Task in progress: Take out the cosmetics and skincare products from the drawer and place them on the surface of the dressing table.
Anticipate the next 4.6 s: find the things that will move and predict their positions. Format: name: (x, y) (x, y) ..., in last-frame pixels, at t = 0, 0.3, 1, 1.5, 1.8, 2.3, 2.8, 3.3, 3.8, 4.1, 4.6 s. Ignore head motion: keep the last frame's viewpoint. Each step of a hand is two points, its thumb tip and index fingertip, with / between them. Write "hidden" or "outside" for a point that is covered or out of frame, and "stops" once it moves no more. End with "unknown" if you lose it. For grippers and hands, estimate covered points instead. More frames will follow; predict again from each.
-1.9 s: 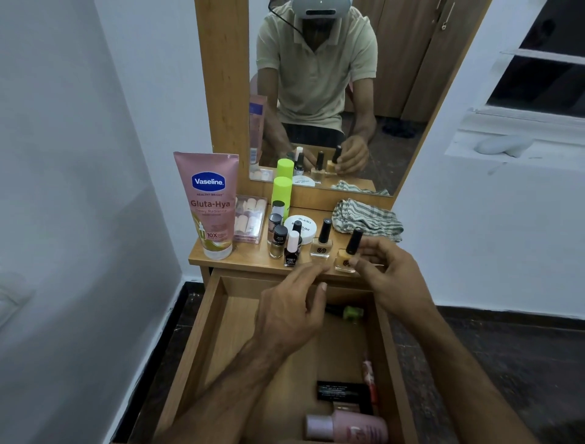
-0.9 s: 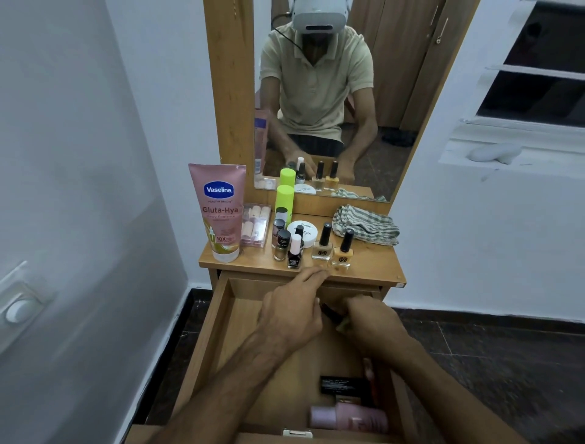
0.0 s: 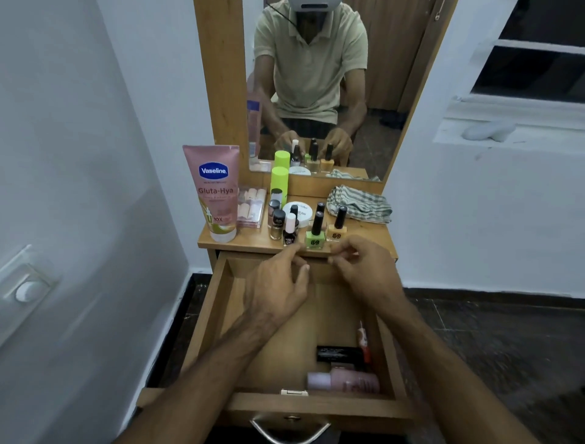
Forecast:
black cosmetic tube: (340, 354) (340, 354) (323, 305) (347, 278) (371, 231) (356, 214) stops
small pink bottle with pale cap: (344, 382) (344, 382) (344, 382) (344, 382) (344, 382) (344, 382) (344, 381) (321, 285) (254, 211) (248, 212) (246, 213)
left hand: (308, 261)/(305, 238) (334, 347)/(336, 329) (315, 309)/(318, 293) (339, 283)/(338, 253) (334, 291)/(335, 274) (343, 347)/(347, 332) (312, 384)/(320, 367) (289, 299)/(288, 286) (263, 286)/(262, 276) (257, 283)/(260, 275) (252, 274)/(257, 269)
right hand: (330, 257)/(331, 252) (355, 323)/(351, 316) (338, 314)/(331, 310) (342, 291)/(344, 289) (363, 239)/(367, 229) (367, 236)/(373, 218) (336, 320)/(326, 310) (334, 295)/(331, 275) (257, 204)/(254, 185) (250, 208)/(249, 190) (249, 214)/(248, 187)

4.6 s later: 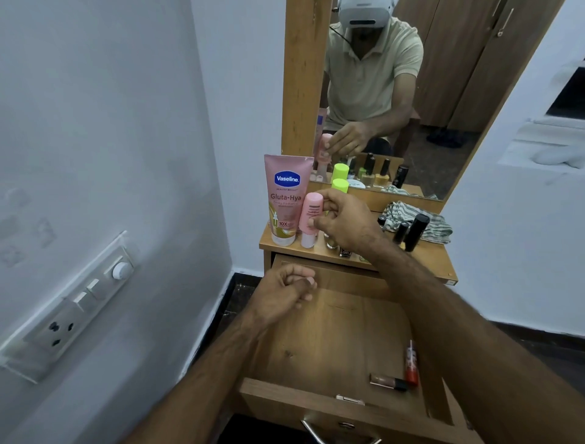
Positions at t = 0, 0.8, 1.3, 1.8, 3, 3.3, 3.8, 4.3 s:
nude lip gloss with black cap: (388, 382) (388, 382) (388, 382) (388, 382) (367, 353) (371, 312) (418, 257) (418, 254)
left hand: (310, 279)/(314, 275) (312, 207)/(301, 189) (281, 198)/(263, 179) (289, 239)/(284, 221) (367, 350)/(367, 335) (367, 314)/(368, 310) (366, 316)/(367, 311) (381, 322)/(381, 318)
right hand: (312, 221)/(312, 196) (328, 233)/(327, 217) (311, 224)/(323, 205) (304, 226)/(321, 207) (377, 361)/(380, 362) (383, 313)/(380, 298) (423, 251)/(416, 236) (426, 253)/(431, 238)

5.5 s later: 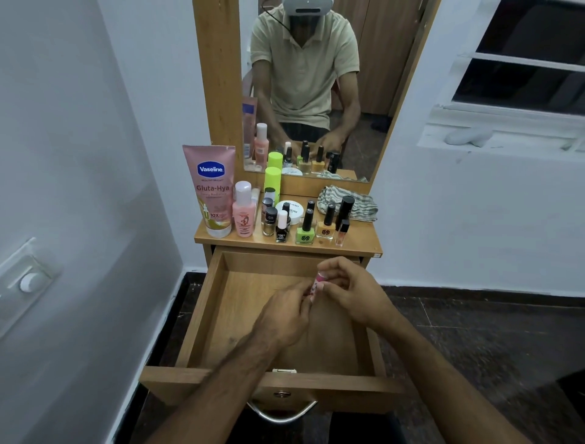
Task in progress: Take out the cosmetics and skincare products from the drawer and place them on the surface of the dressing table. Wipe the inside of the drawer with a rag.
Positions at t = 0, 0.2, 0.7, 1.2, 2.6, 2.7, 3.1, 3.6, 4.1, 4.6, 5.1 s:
red and pink lip balm tube: (317, 284) (341, 255) (354, 233) stops
green and white checked rag: (348, 203) (348, 203) (348, 203) (348, 203) (303, 260) (295, 297) (288, 290) (315, 284) (307, 315) (347, 362) (334, 351)
left hand: (316, 294)/(321, 287) (311, 301)/(315, 277) (310, 310)/(321, 293) (311, 315)/(321, 300) (277, 256)/(300, 266) (270, 250)/(296, 279) (275, 282)/(290, 271) (287, 294)/(288, 288) (276, 283)/(277, 275) (268, 272)/(268, 265) (269, 271)/(270, 264)
right hand: (319, 285)/(319, 267) (346, 249)/(345, 236) (355, 232)/(361, 213) (389, 227)/(394, 212) (335, 258)/(319, 251) (327, 281)/(308, 277) (306, 290)/(307, 275) (313, 279)/(312, 268) (311, 319)/(301, 304) (344, 353)/(346, 350) (333, 347)/(325, 340)

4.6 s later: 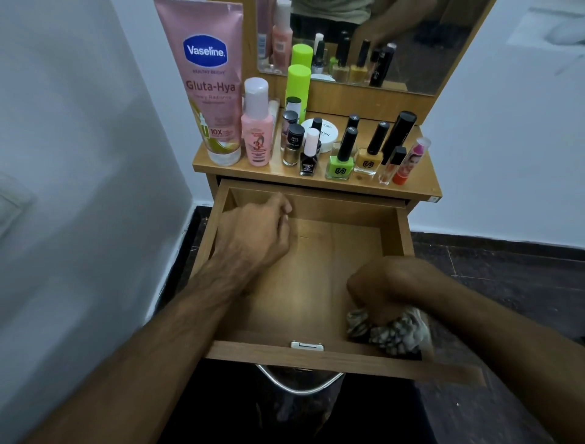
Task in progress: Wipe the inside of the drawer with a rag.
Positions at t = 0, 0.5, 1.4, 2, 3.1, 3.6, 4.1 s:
green and white checked rag: (388, 331) (372, 316) (357, 315) (375, 320) (362, 328) (379, 336) (373, 335)
left hand: (288, 213)/(288, 204) (290, 211)/(290, 202) (294, 217)/(295, 203) (300, 225)/(298, 211) (296, 220)/(295, 210) stops
right hand: (378, 314)/(381, 310) (365, 307)/(355, 296) (358, 312)/(337, 300) (376, 314)/(359, 297) (353, 326)/(338, 317) (359, 314)/(357, 311) (377, 325)/(355, 318)

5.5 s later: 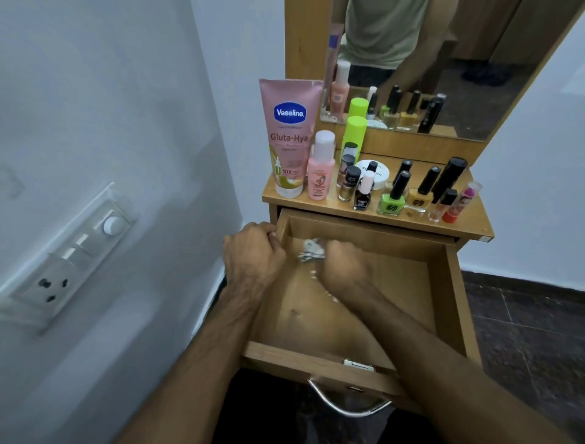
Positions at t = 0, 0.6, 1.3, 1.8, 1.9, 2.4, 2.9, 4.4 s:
green and white checked rag: (314, 256) (303, 253) (342, 250) (293, 264) (289, 296) (298, 331) (438, 379) (297, 321)
left hand: (270, 232)/(277, 231) (268, 235)/(278, 226) (271, 230)/(275, 225) (274, 233)/(276, 230) (278, 230)/(276, 226) (278, 229)/(276, 226) (279, 228)/(275, 225) (222, 255)/(213, 241)
right hand: (321, 263)/(319, 258) (307, 246)/(301, 231) (347, 238)/(348, 221) (290, 274)/(286, 255) (291, 301)/(282, 285) (307, 333)/(286, 329) (410, 363)/(411, 359) (273, 326)/(270, 321)

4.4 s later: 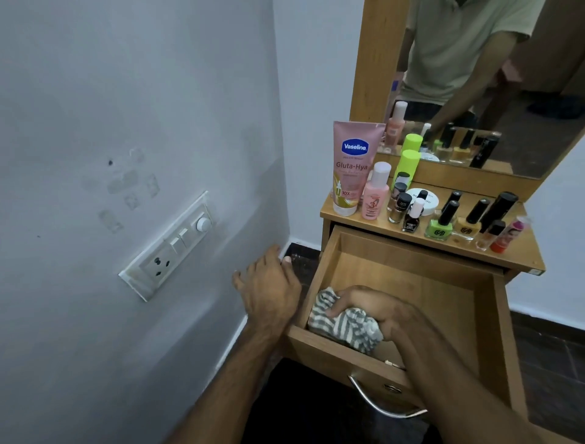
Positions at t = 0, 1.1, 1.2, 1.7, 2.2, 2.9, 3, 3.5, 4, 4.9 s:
green and white checked rag: (345, 323) (347, 311) (337, 330) (339, 290) (411, 299) (445, 305) (448, 308) (464, 319) (340, 273) (394, 254)
left hand: (286, 258)/(278, 246) (291, 262)/(288, 258) (294, 263)/(289, 257) (287, 262)/(281, 254) (301, 266)/(296, 262) (302, 284)/(303, 274) (304, 283)/(303, 272) (302, 282)/(300, 270) (304, 283)/(292, 259) (294, 288)/(290, 262)
right hand: (324, 323)/(320, 320) (334, 300)/(333, 289) (334, 331)/(328, 323) (329, 278)/(323, 266) (408, 279)/(414, 272) (442, 289)/(451, 295) (421, 288)/(425, 299) (460, 297)/(469, 299) (336, 269)/(343, 251) (393, 245)/(391, 231)

